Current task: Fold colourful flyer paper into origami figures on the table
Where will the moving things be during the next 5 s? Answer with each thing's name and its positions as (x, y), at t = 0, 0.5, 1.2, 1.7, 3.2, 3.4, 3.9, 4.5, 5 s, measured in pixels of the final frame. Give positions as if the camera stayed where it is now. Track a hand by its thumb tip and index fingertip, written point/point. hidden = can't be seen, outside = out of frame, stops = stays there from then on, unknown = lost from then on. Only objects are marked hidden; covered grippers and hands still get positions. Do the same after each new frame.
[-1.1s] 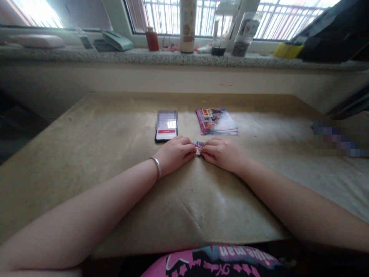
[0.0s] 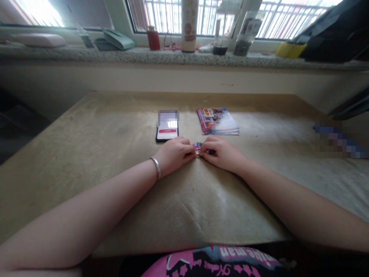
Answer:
left hand: (196, 155)/(194, 155) (195, 154)/(195, 154) (193, 155)/(199, 155) (194, 155)/(198, 155) (193, 157)/(201, 154) (193, 156)/(200, 155) (188, 158)/(196, 157) (185, 157)/(193, 158) (186, 157)/(191, 158)
right hand: (202, 154)/(202, 156) (201, 152)/(202, 154) (205, 153)/(203, 155) (205, 152)/(202, 153) (205, 153)/(202, 155) (207, 154)/(203, 156) (211, 155)/(202, 156) (213, 156)/(205, 157) (216, 155)/(208, 157)

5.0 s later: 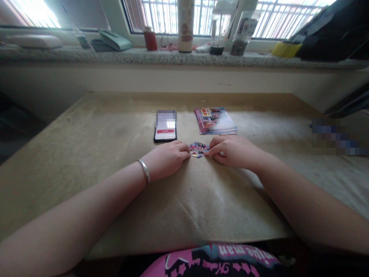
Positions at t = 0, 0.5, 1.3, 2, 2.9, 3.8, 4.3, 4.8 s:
left hand: (184, 157)/(189, 158) (186, 160)/(186, 161) (189, 160)/(197, 154) (191, 159)/(200, 154) (194, 167)/(197, 153) (193, 157)/(195, 153) (195, 155)/(189, 156) (194, 155)/(189, 156)
right hand: (214, 155)/(206, 157) (214, 155)/(209, 158) (209, 152)/(203, 148) (213, 148)/(203, 148) (204, 157)/(197, 154) (201, 156)/(198, 153) stops

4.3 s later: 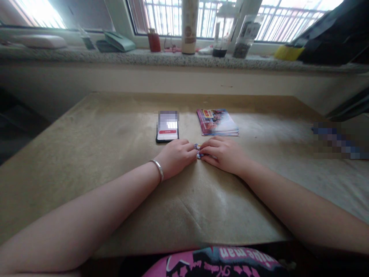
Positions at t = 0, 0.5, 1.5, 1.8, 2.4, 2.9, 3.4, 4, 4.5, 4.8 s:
right hand: (202, 158)/(199, 154) (202, 156)/(200, 156) (201, 152)/(203, 156) (203, 154)/(205, 155) (203, 153)/(204, 153) (205, 153)/(206, 155) (205, 153)/(204, 154) (205, 152)/(206, 151) (208, 155)/(200, 156) (208, 156)/(201, 156)

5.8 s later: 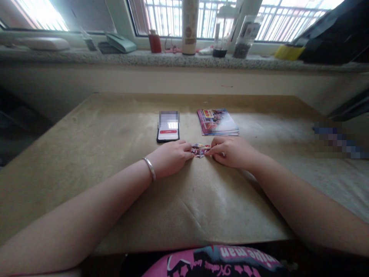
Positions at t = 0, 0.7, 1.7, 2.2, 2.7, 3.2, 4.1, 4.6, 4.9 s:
left hand: (189, 157)/(193, 158) (186, 159)/(189, 159) (195, 157)/(194, 147) (197, 157)/(196, 149) (196, 156)/(195, 149) (192, 152)/(198, 143) (195, 155)/(198, 156) stops
right hand: (214, 154)/(206, 156) (216, 154)/(210, 157) (205, 157)/(201, 150) (205, 157)/(201, 146) (202, 150)/(199, 145) (206, 152)/(206, 150) (205, 154)/(203, 156) stops

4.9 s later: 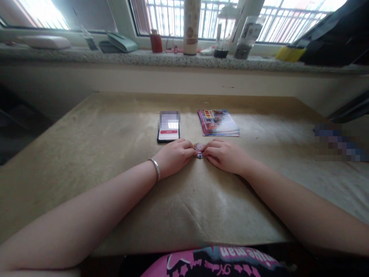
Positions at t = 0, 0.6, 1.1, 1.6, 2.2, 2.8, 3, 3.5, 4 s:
right hand: (207, 156)/(203, 157) (202, 159)/(202, 156) (202, 157)/(199, 154) (201, 156)/(200, 154) (201, 150)/(205, 154) (202, 149)/(203, 151) (206, 152)/(204, 153) stops

